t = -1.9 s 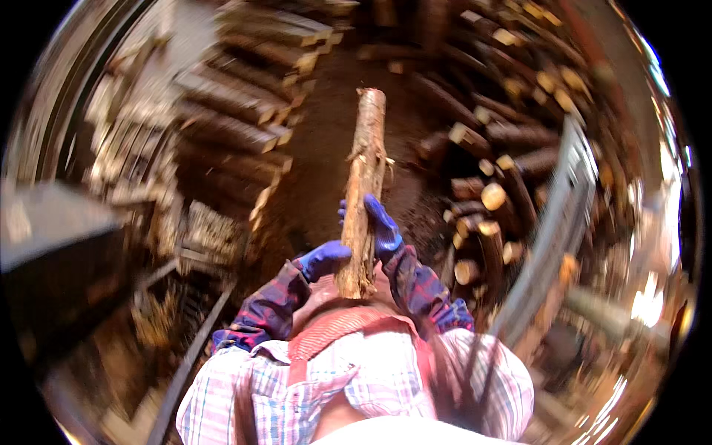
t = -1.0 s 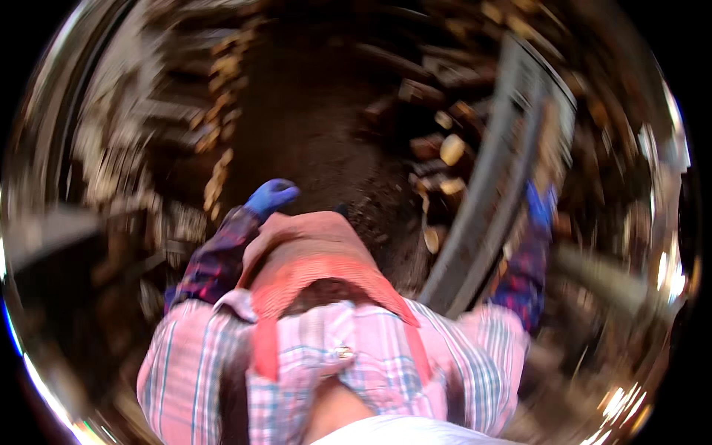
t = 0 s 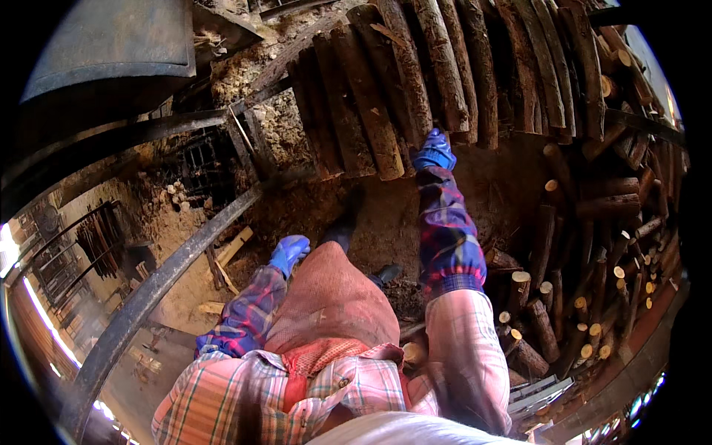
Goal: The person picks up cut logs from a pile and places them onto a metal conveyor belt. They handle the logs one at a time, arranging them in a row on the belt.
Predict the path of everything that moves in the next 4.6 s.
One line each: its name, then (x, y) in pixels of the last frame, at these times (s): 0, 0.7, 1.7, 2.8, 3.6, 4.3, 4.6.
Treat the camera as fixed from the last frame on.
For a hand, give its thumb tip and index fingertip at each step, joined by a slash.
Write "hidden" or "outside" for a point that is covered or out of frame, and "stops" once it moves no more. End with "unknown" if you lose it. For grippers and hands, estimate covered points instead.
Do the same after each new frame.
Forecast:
reddish-brown slim log: (408, 65) (507, 378) outside hidden outside outside hidden
tan bark log: (444, 61) (444, 61) (444, 61) (457, 58) (533, 388) (514, 429) (507, 443)
left hand: (307, 234)/(308, 234) (495, 335)/(493, 322) (430, 263)/(421, 258) (449, 126)/(442, 132) (512, 388)/(516, 376) (498, 346)/(506, 320) (444, 271)/(431, 243)
right hand: (405, 148)/(428, 133) (468, 362)/(469, 345) (515, 409)/(520, 412) (469, 242)/(487, 231) (505, 413)/(517, 395) (487, 412)/(495, 416) (497, 421)/(501, 426)

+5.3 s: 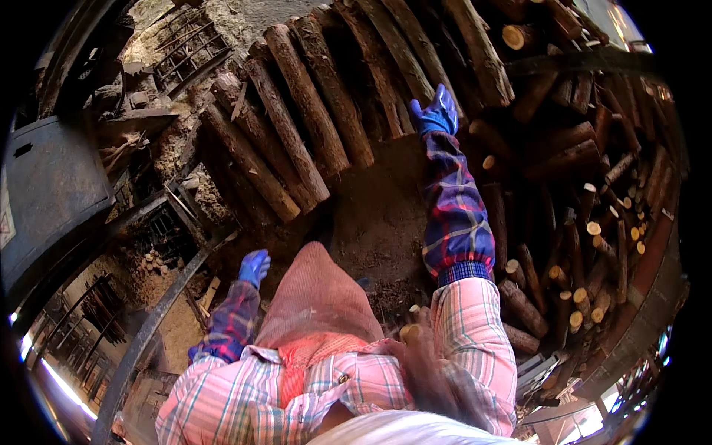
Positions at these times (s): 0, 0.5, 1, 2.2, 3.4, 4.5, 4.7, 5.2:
greenish-grey slim log: (400, 50) (382, 43) (471, 349) (498, 414) hidden hidden hidden hidden
orange-brown slim log: (425, 47) (425, 47) (425, 47) (425, 47) (516, 316) (523, 381) (497, 398) hidden
left hand: (267, 251)/(267, 251) (296, 223)/(294, 216) (460, 293)/(452, 289) (406, 282)/(396, 273) (465, 255)/(495, 235) (454, 340)/(454, 325) (424, 305)/(418, 294) (338, 236)/(339, 236)
right hand: (413, 106)/(440, 87) (398, 107)/(418, 97) (434, 359)/(430, 339) (502, 348)/(508, 346) (524, 328)/(509, 310) (501, 384)/(504, 387) (503, 396)/(508, 400) (378, 226)/(387, 213)

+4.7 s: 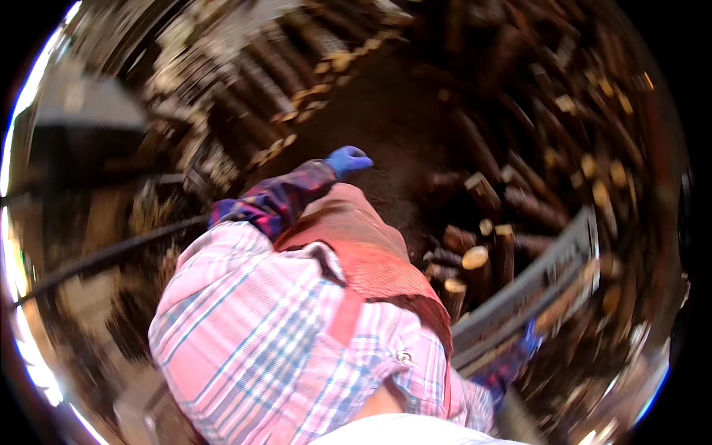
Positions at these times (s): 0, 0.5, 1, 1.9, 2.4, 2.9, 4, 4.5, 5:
orange-brown slim log: (545, 320) hidden hidden (507, 353) (507, 353) (507, 353) hidden hidden hidden
pale scaly log: (253, 89) (253, 89) (250, 80) (424, 161) (549, 234) (573, 280) hidden hidden (522, 313)
rough brown bark log: (295, 33) (295, 33) (295, 33) hidden hidden hidden (294, 35) (289, 36) (465, 88)
left hand: (369, 164)/(365, 163) (288, 135)/(292, 141) (239, 116)/(249, 120) (411, 169)/(439, 165) (531, 256)/(558, 263) (423, 176)/(432, 164) (310, 37)/(284, 49) (288, 46)/(295, 50) (449, 106)/(460, 111)
right hand: (552, 311)/(562, 319) (322, 126)/(333, 122) (269, 99)/(270, 112) (447, 241)/(476, 207) (467, 265)/(505, 268) (531, 298)/(548, 305) (369, 211)/(374, 217) (347, 99)/(359, 100) (432, 127)/(460, 126)

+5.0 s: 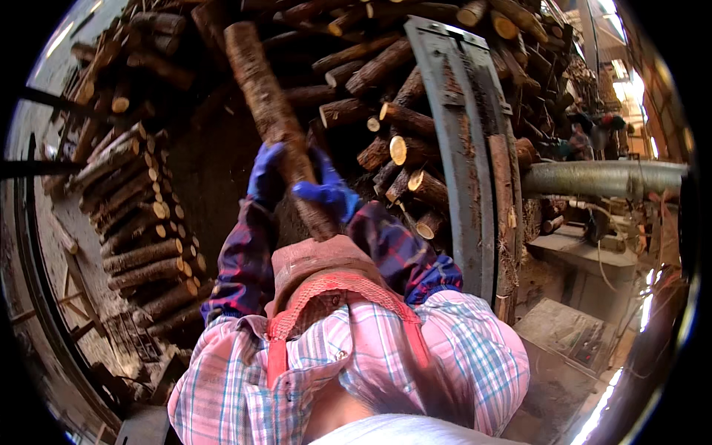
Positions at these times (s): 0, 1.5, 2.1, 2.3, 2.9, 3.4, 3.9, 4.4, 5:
rough brown bark log: (278, 128) (551, 289) stops
knobby log with branch stub: hidden (91, 164) (94, 164) (124, 139) (533, 66) (476, 45) (454, 59) (455, 67) (457, 81)
log with split bark: hidden hidden hidden hidden hidden hidden (114, 200) (130, 199) (209, 93)
left hand: (284, 148)/(292, 136) (126, 164)/(130, 172) (145, 177)/(152, 172) (194, 177)/(204, 173) (446, 87)/(441, 76) (271, 162)/(265, 159) (165, 201)/(169, 204) (139, 188)/(144, 200) (231, 134)/(241, 130)
right hand: (300, 189)/(307, 147) (322, 205)/(331, 188) (197, 170)/(208, 144) (217, 193)/(223, 175) (489, 96)/(476, 88) (470, 93)/(484, 83) (443, 90)/(458, 91) (316, 195)/(319, 184) (247, 153)/(250, 138)

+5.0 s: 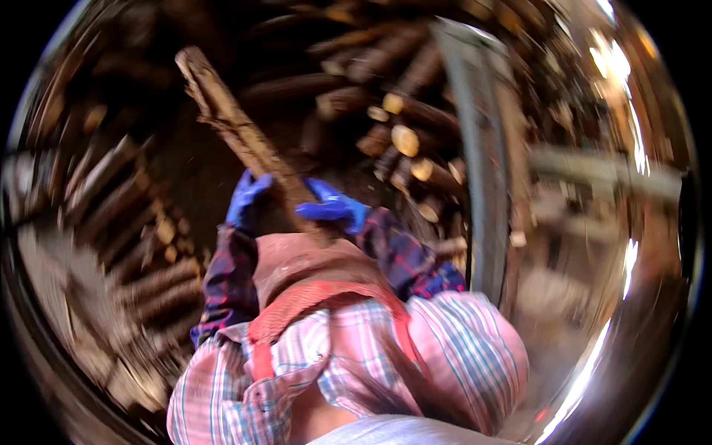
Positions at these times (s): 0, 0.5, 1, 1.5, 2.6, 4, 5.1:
knobby log with branch stub: (515, 161) (513, 183) (506, 211) (525, 241) hidden hidden hidden
log with split bark: (254, 145) (541, 190) (548, 226) (536, 215) (501, 143) hidden hidden
stout golden-brown log: hidden hidden hidden hidden hidden (144, 207) (495, 108)
left hand: (266, 177)/(272, 167) (492, 202)/(493, 172) (495, 227)/(500, 202) (528, 177)/(524, 170) (280, 219)/(275, 218) (142, 210)/(149, 202) (298, 184)/(277, 175)
right hand: (300, 211)/(288, 180) (498, 210)/(521, 203) (493, 239)/(513, 231) (492, 212)/(491, 187) (489, 163)/(502, 147) (251, 174)/(259, 164) (484, 131)/(498, 113)

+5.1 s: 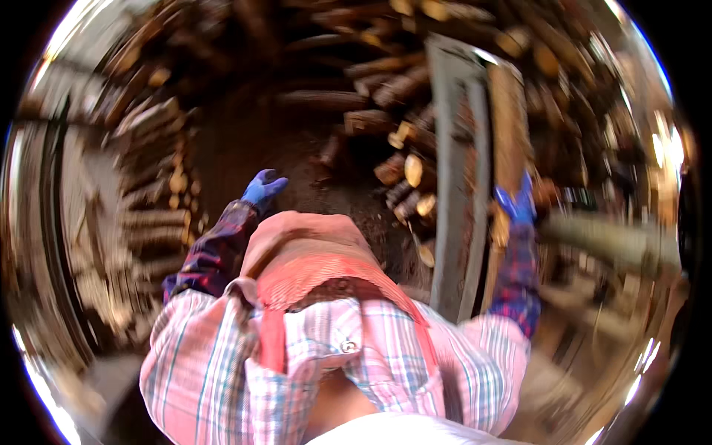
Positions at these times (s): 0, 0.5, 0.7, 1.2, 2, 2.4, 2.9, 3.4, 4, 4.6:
thick pale log: (145, 122) (145, 122) (136, 133) (139, 130) (173, 163) (388, 146) (497, 133) (481, 166) hidden hidden
thick shaggy bark log: hidden (141, 201) (141, 201) (141, 201) (141, 201) (141, 201) (141, 201) (141, 201) (141, 201) (161, 192)
left hand: (284, 180)/(275, 170) (174, 154)/(177, 159) (148, 131)/(154, 136) (141, 126)/(144, 143) (201, 185)/(205, 171) (363, 112)/(377, 108) (314, 138)/(323, 146) (219, 255)/(225, 258) (210, 281)/(221, 280) (152, 226)/(162, 211)
right hand: (498, 173)/(519, 155) (297, 189)/(305, 173) (286, 213)/(295, 204) (270, 199)/(279, 189) (252, 166)/(243, 127) (392, 218)/(402, 178) (488, 166)/(517, 151) (365, 154)/(374, 137) (170, 178)/(169, 162) (120, 200)/(127, 198)

